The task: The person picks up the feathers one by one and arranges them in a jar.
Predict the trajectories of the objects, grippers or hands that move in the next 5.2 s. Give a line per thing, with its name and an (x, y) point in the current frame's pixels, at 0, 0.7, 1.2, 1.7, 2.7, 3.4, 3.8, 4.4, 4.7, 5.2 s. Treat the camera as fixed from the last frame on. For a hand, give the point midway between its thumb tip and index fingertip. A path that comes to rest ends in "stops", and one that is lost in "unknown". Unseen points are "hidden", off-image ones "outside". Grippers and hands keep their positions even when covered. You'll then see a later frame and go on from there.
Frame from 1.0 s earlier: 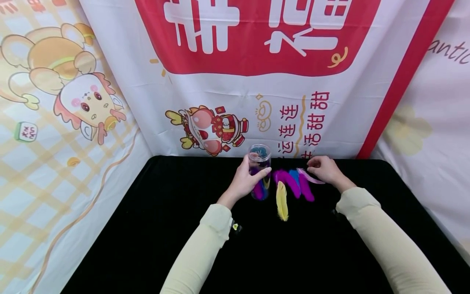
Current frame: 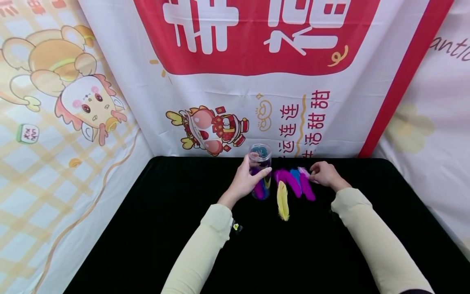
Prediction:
light pink feather: (307, 175) (309, 177) (308, 176) (308, 176) hidden (313, 167) (308, 164) (304, 152) (300, 150) (297, 145)

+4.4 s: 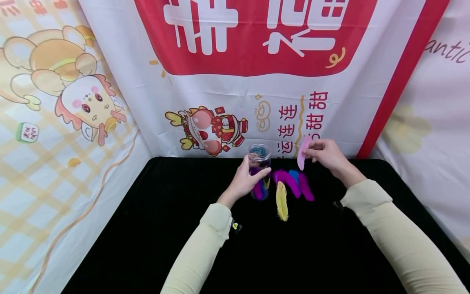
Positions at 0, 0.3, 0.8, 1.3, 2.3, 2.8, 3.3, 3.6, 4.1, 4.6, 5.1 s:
light pink feather: (303, 152) (299, 150) (296, 145) (293, 140) (287, 135) (280, 133) (277, 132) (272, 136) (267, 141) (266, 144) (266, 150)
right hand: (300, 150) (297, 146) (293, 141) (289, 137) (283, 134) (276, 132) (272, 132) (269, 134) (263, 139) (263, 143) (262, 149)

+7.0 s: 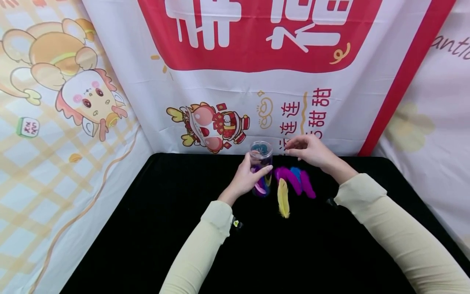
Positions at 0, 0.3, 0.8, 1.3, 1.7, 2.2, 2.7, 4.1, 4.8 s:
right hand: (282, 151) (286, 152) (291, 155) (295, 159) (297, 163) (300, 166) (301, 168) (298, 173) (297, 176)

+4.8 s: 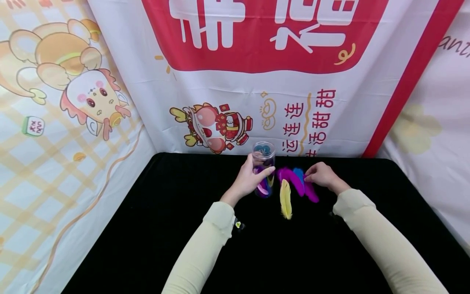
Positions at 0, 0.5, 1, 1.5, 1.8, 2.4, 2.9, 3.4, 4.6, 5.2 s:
magenta feather: (310, 189) (310, 188) (310, 186) (311, 183) (310, 181) (311, 176) (310, 172) (309, 169) (308, 166) (308, 164)
right hand: (300, 178) (303, 178) (303, 175) (305, 171) (306, 170) (307, 165) (307, 161) (306, 158) (305, 156) (305, 154)

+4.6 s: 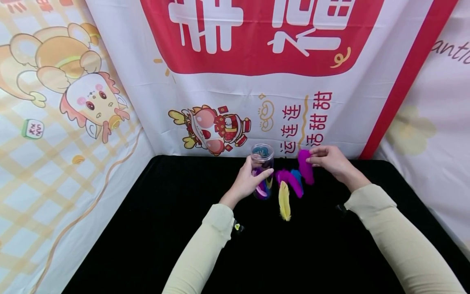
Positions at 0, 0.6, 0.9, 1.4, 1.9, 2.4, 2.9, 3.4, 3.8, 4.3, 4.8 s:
magenta feather: (305, 167) (306, 165) (305, 163) (302, 160) (300, 158) (298, 156) (297, 153) (294, 149) (290, 147) (287, 146) (286, 145)
right hand: (303, 157) (303, 156) (303, 154) (301, 151) (298, 149) (297, 147) (296, 144) (293, 141) (289, 139) (286, 137) (284, 137)

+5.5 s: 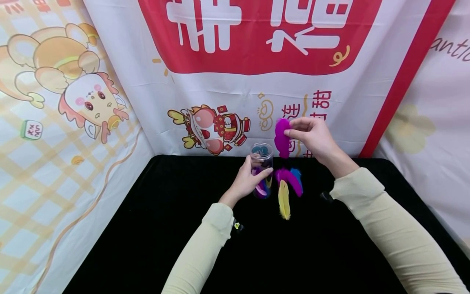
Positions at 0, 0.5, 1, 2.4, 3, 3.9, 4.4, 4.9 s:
magenta feather: (282, 138) (275, 133) (270, 131) (265, 146) (260, 145) (265, 151) (265, 152) (263, 174)
right hand: (281, 130) (276, 125) (271, 123) (264, 139) (260, 138) (264, 144) stops

